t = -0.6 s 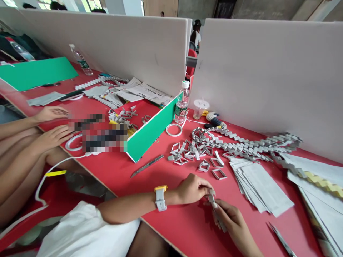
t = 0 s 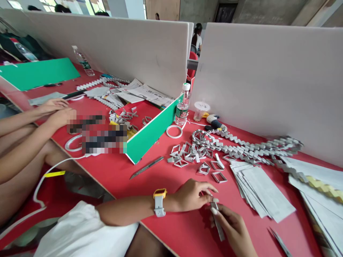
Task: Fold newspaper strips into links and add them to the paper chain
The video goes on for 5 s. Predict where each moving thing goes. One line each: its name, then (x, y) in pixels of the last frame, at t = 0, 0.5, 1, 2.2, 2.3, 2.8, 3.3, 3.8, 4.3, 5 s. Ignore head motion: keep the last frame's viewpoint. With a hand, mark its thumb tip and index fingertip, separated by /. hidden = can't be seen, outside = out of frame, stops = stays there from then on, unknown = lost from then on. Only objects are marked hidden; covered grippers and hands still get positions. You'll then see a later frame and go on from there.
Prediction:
folded newspaper strip: (217, 218) (216, 210) (218, 219) (212, 203) (218, 204) (215, 210) (217, 212) (219, 227) (216, 220) (215, 208)
left hand: (216, 200)/(218, 196) (222, 203)/(212, 204) (217, 201)/(215, 202) (210, 196)/(216, 198) (210, 196)/(213, 195) (218, 200)/(216, 196) (219, 200)/(215, 192) (220, 207)/(225, 204) (218, 205)/(220, 199) (213, 199)/(215, 200)
right hand: (213, 208)/(209, 216) (214, 211)/(209, 218) (214, 210)/(210, 216) (223, 211)/(212, 202) (223, 211)/(215, 205) (217, 213)/(214, 221) (216, 209)/(212, 215) (217, 209)/(215, 213) (218, 210)/(213, 200) (215, 211)/(211, 209)

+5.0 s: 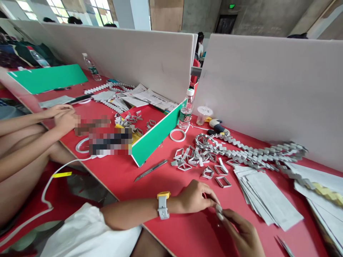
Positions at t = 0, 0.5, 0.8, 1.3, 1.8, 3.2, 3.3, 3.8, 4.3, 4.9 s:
folded newspaper strip: (219, 213) (222, 207) (221, 226) (223, 222) (226, 222) (225, 214) (226, 215) (225, 212) (226, 214) (228, 215)
left hand: (217, 204)/(220, 205) (223, 209)/(222, 205) (217, 212)/(209, 212) (215, 213)/(226, 215) (222, 230)/(226, 234) (220, 209)/(219, 202) (220, 209)/(218, 206) (221, 211)/(222, 206) (218, 209)/(223, 206) (223, 214)/(230, 212)
right hand: (220, 216)/(215, 214) (224, 213)/(223, 220) (220, 219)/(221, 231) (226, 216)/(226, 226) (228, 217)/(226, 222) (226, 216)/(224, 223) (223, 215)/(221, 222) (227, 212)/(224, 220) (224, 212)/(222, 218) (231, 215)/(230, 223)

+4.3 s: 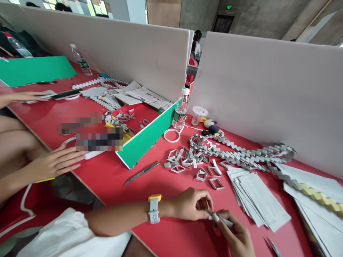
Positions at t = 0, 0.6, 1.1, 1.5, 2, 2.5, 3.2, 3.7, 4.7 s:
folded newspaper strip: (218, 218) (219, 220) (220, 221) (217, 216) (220, 217) (220, 218) (220, 215) (218, 218) (213, 206)
left hand: (210, 214)/(215, 210) (215, 219)/(221, 217) (211, 223)/(219, 239) (207, 211)/(209, 221) (213, 220)/(217, 226) (215, 223)/(219, 227) (213, 213)/(217, 214) (213, 210)/(207, 215) (203, 196)/(208, 204)
right hand: (216, 217)/(214, 222) (223, 219)/(221, 227) (221, 217)/(221, 225) (220, 215)/(218, 222) (223, 217)/(220, 217) (222, 216)/(220, 215) unknown

